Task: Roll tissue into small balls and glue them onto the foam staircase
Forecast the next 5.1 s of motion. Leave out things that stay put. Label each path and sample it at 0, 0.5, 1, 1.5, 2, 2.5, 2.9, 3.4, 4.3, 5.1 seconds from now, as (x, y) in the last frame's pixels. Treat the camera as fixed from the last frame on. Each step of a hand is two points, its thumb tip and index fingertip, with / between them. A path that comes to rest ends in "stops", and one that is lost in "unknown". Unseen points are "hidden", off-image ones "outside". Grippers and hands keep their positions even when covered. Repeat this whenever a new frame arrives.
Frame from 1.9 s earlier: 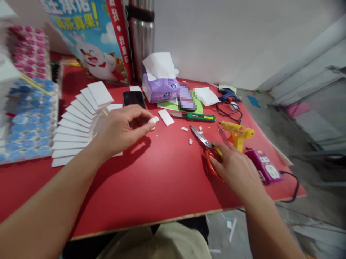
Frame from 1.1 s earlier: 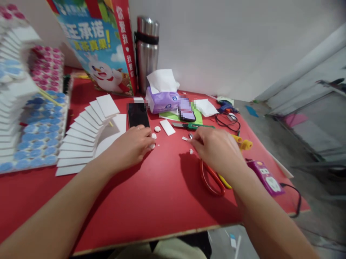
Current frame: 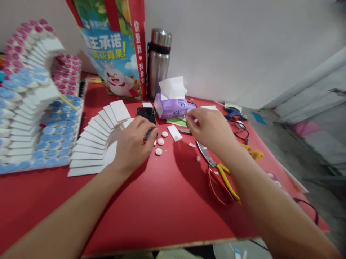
white foam staircase: (100, 139) (100, 139) (114, 137) (108, 147) (107, 160) (108, 181) (110, 184) (113, 183) (146, 166) (142, 155)
small white foam rectangle: (175, 132) (175, 132) (175, 132) (175, 132) (175, 132) (175, 133) (176, 133) (176, 133) hidden (188, 138)
small white tissue ball: hidden (148, 146) (148, 146) (148, 146) (148, 146) (148, 146) (148, 146) (148, 146) (179, 146) hidden
left hand: (154, 128)/(156, 129) (130, 123)/(112, 95) (120, 150)/(91, 115) (109, 158)/(81, 122) (108, 174)/(78, 135) (103, 190)/(77, 153) (105, 192)/(80, 155) (110, 194)/(86, 155) (143, 175)/(133, 140) (189, 156)/(187, 157)
right hand: (190, 118)/(189, 125) (236, 182)/(231, 182) (239, 162)/(242, 166) (235, 162)/(240, 169) (219, 161)/(215, 152) (161, 133)/(158, 131) (147, 131)/(149, 128) (155, 146)/(156, 141) (181, 147)/(179, 142) (234, 164)/(242, 168)

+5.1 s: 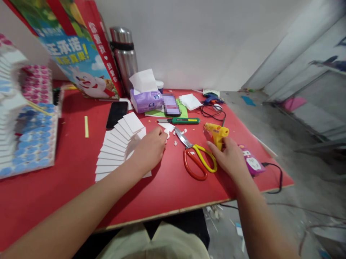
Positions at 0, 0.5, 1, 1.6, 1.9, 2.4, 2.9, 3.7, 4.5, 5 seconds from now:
yellow glue gun: (217, 134) (224, 136) (223, 142) (192, 153) (193, 154) (188, 155) (187, 155) (187, 154) (188, 155) (176, 132)
small white tissue ball: hidden hidden (170, 143) (158, 142) (157, 141) (158, 142) (159, 143) (159, 142) (158, 141) (132, 155)
left hand: (165, 141)/(165, 143) (163, 143)/(166, 144) (169, 145)/(173, 141) (157, 143)/(161, 136) (156, 142)/(160, 137) (157, 143)/(160, 138) (158, 143)/(159, 140) (157, 144)/(158, 140) (158, 143)/(159, 139) (132, 160)/(131, 151)
right hand: (208, 142)/(217, 145) (214, 141)/(216, 142) (209, 141)/(206, 145) (190, 159)/(184, 164) (191, 161)/(186, 168) (185, 162)/(184, 173) (184, 161)/(185, 174) (184, 159)/(185, 173) (185, 158)/(186, 172) (188, 130)/(176, 140)

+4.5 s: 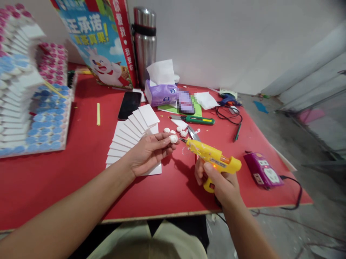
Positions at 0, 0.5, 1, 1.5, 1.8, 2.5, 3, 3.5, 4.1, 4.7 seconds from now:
yellow glue gun: (215, 160) (216, 132) (211, 132) (208, 132) (208, 132) (209, 131) (212, 130) (214, 130) (227, 125) (236, 128)
small white tissue ball: (174, 139) (148, 151) (107, 175) stops
small white tissue ball: hidden hidden hidden hidden hidden hidden hidden hidden (173, 132) (181, 130)
left hand: (174, 141)/(175, 136) (148, 156)/(146, 146) (107, 179)/(108, 171) (106, 180)/(107, 173) (108, 178)/(106, 173) (100, 182)/(108, 171) (105, 181)/(103, 163) (100, 182)/(107, 172) (156, 164)/(165, 157) (171, 141)/(175, 143)
right hand: (204, 161)/(201, 175) (216, 132)/(199, 141) (215, 130)/(199, 139) (211, 131)/(195, 140) (211, 131)/(195, 140) (213, 132)/(199, 139) (217, 131)/(203, 137) (219, 129)/(203, 136) (228, 123)/(211, 132) (238, 124)/(220, 132)

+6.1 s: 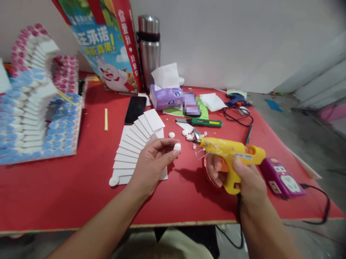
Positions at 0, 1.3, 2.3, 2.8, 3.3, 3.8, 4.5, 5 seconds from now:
white foam staircase: (137, 146) (137, 146) (137, 146) (138, 149) (138, 147) (148, 145) (157, 129) (155, 131)
yellow glue gun: (232, 155) (224, 156) (218, 149) (191, 162) (190, 151) (203, 147) (205, 135) (202, 131)
small white tissue ball: (114, 181) (114, 181) (114, 181) (112, 182) (114, 182) (126, 178) (137, 154) (135, 153)
small white tissue ball: (177, 147) (175, 145) (172, 149) (92, 148) (100, 138) (109, 141) (135, 123) (132, 144)
left hand: (181, 150)/(177, 142) (178, 147)/(175, 141) (173, 152)/(169, 144) (97, 150)/(95, 144) (105, 140)/(102, 136) (112, 144)/(110, 139) (138, 124)/(135, 121) (134, 149)/(135, 141)
right hand: (232, 160)/(218, 169) (217, 162)/(215, 178) (216, 147)/(201, 159) (190, 154)/(180, 170) (185, 145)/(177, 160) (200, 143)/(191, 154) (200, 131)/(193, 140) (197, 127)/(189, 138)

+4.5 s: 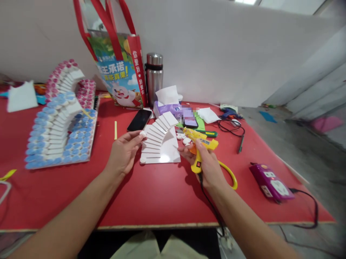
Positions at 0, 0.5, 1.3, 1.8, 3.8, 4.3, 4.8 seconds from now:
yellow glue gun: (200, 143) (197, 140) (196, 141) (196, 141) (192, 164) stops
small white tissue ball: (143, 134) (141, 151) stops
left hand: (146, 134)/(142, 132) (142, 156)/(142, 149) (138, 152)/(142, 150) (140, 153)/(145, 152) (140, 159)/(136, 161) stops

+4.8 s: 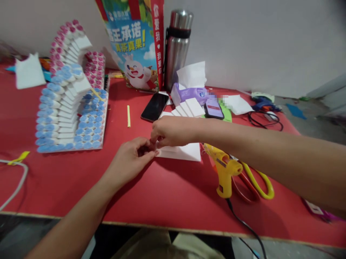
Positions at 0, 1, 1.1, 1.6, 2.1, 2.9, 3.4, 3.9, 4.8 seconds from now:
left hand: (158, 150)/(154, 151) (156, 149)/(155, 152) (154, 148)/(154, 152) (159, 153)/(155, 153) (158, 153)/(155, 153) (159, 155)/(156, 153) (159, 157)/(153, 155) (152, 139)/(144, 144) (210, 134)/(209, 139)
right hand: (159, 145)/(156, 147) (163, 145)/(157, 147) (165, 143)/(157, 143) (161, 145)/(157, 147) (163, 142)/(157, 148) (162, 146)/(159, 149) (164, 141)/(162, 142) (283, 160)/(273, 165) (214, 173)/(217, 172)

